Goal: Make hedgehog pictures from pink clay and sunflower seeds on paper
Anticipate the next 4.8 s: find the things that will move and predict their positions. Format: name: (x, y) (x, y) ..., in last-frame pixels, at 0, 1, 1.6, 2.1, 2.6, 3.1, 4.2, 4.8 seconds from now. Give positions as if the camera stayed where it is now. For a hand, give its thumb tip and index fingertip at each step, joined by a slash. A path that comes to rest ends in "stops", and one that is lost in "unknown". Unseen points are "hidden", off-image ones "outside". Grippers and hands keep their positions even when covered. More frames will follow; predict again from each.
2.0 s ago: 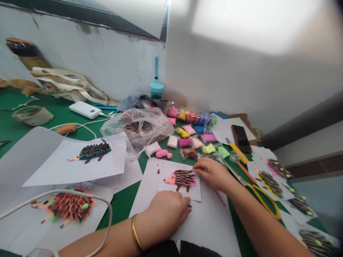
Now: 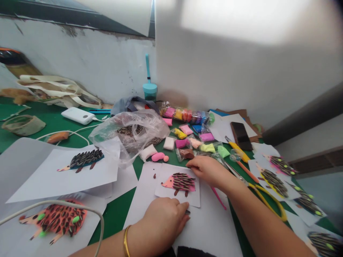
pink clay lump: (158, 157) (158, 157) (159, 150) (158, 159) (160, 160) (165, 164) (162, 162) (165, 167)
left hand: (187, 218)/(185, 212) (186, 217)/(188, 211) (161, 166)/(162, 157) (159, 162)/(157, 159) (161, 162)/(160, 162) (167, 166)/(165, 165) (162, 166)/(161, 153) (164, 169)/(165, 160)
right hand: (193, 167)/(186, 168) (188, 161)/(185, 162) (163, 153)/(163, 148) (165, 159)/(158, 148) (165, 158)/(164, 159) (170, 160)/(171, 163) (191, 172)/(189, 176) (191, 173)/(187, 178)

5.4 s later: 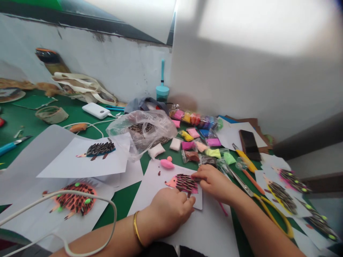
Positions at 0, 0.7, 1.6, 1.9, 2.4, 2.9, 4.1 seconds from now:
left hand: (191, 208)/(193, 200) (192, 216)/(186, 208) (193, 214)/(186, 207) (193, 215)/(186, 208) (192, 213)/(186, 208) stops
right hand: (202, 180)/(190, 179) (204, 181)/(191, 179) (205, 179)/(191, 178) (203, 174)/(193, 174) (197, 175)/(192, 173) (199, 174)/(197, 176) (198, 177)/(192, 179)

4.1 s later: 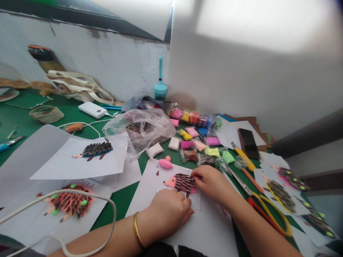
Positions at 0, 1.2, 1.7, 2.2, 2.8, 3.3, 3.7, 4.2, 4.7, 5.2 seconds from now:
handful of sunflower seeds: hidden hidden hidden hidden hidden (164, 183) (168, 195) hidden hidden hidden
sunflower seed: hidden hidden hidden hidden hidden hidden (176, 192) (198, 183) (199, 185) (197, 188)
left hand: (190, 211)/(184, 208) (190, 213)/(184, 208) (190, 213)/(184, 208) (190, 213)/(185, 207) (186, 188)/(189, 198) (164, 163)/(175, 167) (168, 168)/(187, 178) (176, 177)/(179, 187) (188, 219)/(188, 211) (188, 217)/(183, 215)
right hand: (196, 177)/(191, 178) (197, 178)/(191, 179) (197, 178)/(190, 180) (197, 176)/(190, 175) (204, 206)/(194, 201) (202, 207)/(192, 203) (185, 191)/(178, 189) (206, 186)/(201, 184) (205, 187)/(203, 189) (200, 189)/(199, 191)

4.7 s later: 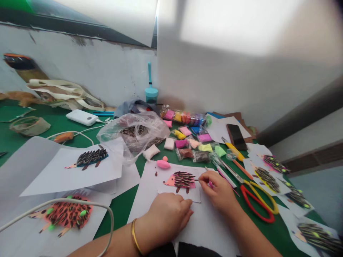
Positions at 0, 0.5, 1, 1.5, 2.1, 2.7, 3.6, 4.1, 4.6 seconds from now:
handful of sunflower seeds: hidden hidden hidden hidden hidden (172, 198) (179, 202) hidden hidden
sunflower seed: hidden hidden hidden hidden hidden hidden (189, 195) (198, 179) (195, 179)
left hand: (189, 213)/(189, 207) (189, 212)/(185, 211) (189, 213)/(185, 211) (190, 213)/(185, 210) (190, 213)/(185, 210) (175, 173)/(188, 183) (171, 171)/(194, 184) (191, 203)/(192, 210) (189, 210)/(186, 205)
right hand: (202, 181)/(201, 184) (198, 184)/(197, 186) (197, 184)/(196, 187) (196, 183)/(196, 187) (197, 184)/(196, 187) (204, 184)/(199, 183) (196, 193)/(192, 194) (202, 179)/(201, 180) (199, 178)/(197, 181)

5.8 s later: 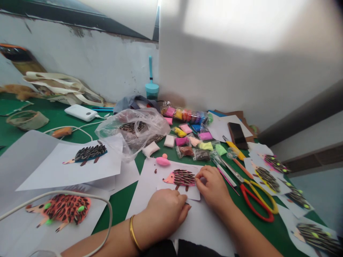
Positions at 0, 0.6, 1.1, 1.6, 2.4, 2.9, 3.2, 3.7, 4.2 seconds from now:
handful of sunflower seeds: hidden hidden (173, 187) (179, 199) hidden hidden hidden hidden hidden
sunflower seed: hidden hidden hidden (184, 185) (197, 179) (194, 184) stops
left hand: (188, 207)/(183, 204) (189, 206)/(189, 201) (164, 162)/(181, 168) (163, 165)/(190, 175) (188, 207)/(188, 203) (187, 207)/(183, 204) stops
right hand: (198, 177)/(197, 180) (200, 176)/(198, 177) (195, 190)/(189, 186) (184, 201)/(178, 193) (203, 180)/(200, 181) (198, 184)/(197, 187) stops

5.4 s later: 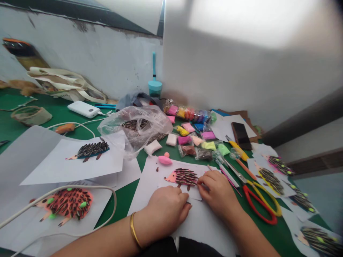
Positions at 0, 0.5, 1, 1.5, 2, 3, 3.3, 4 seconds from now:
sunflower seed: (196, 184) (197, 188) (196, 187) (194, 193) stops
right hand: (200, 183)/(199, 185) (199, 188)/(197, 186) (198, 185)/(198, 188) (201, 184)/(201, 187) (198, 182)/(199, 186) (200, 180)/(196, 178) stops

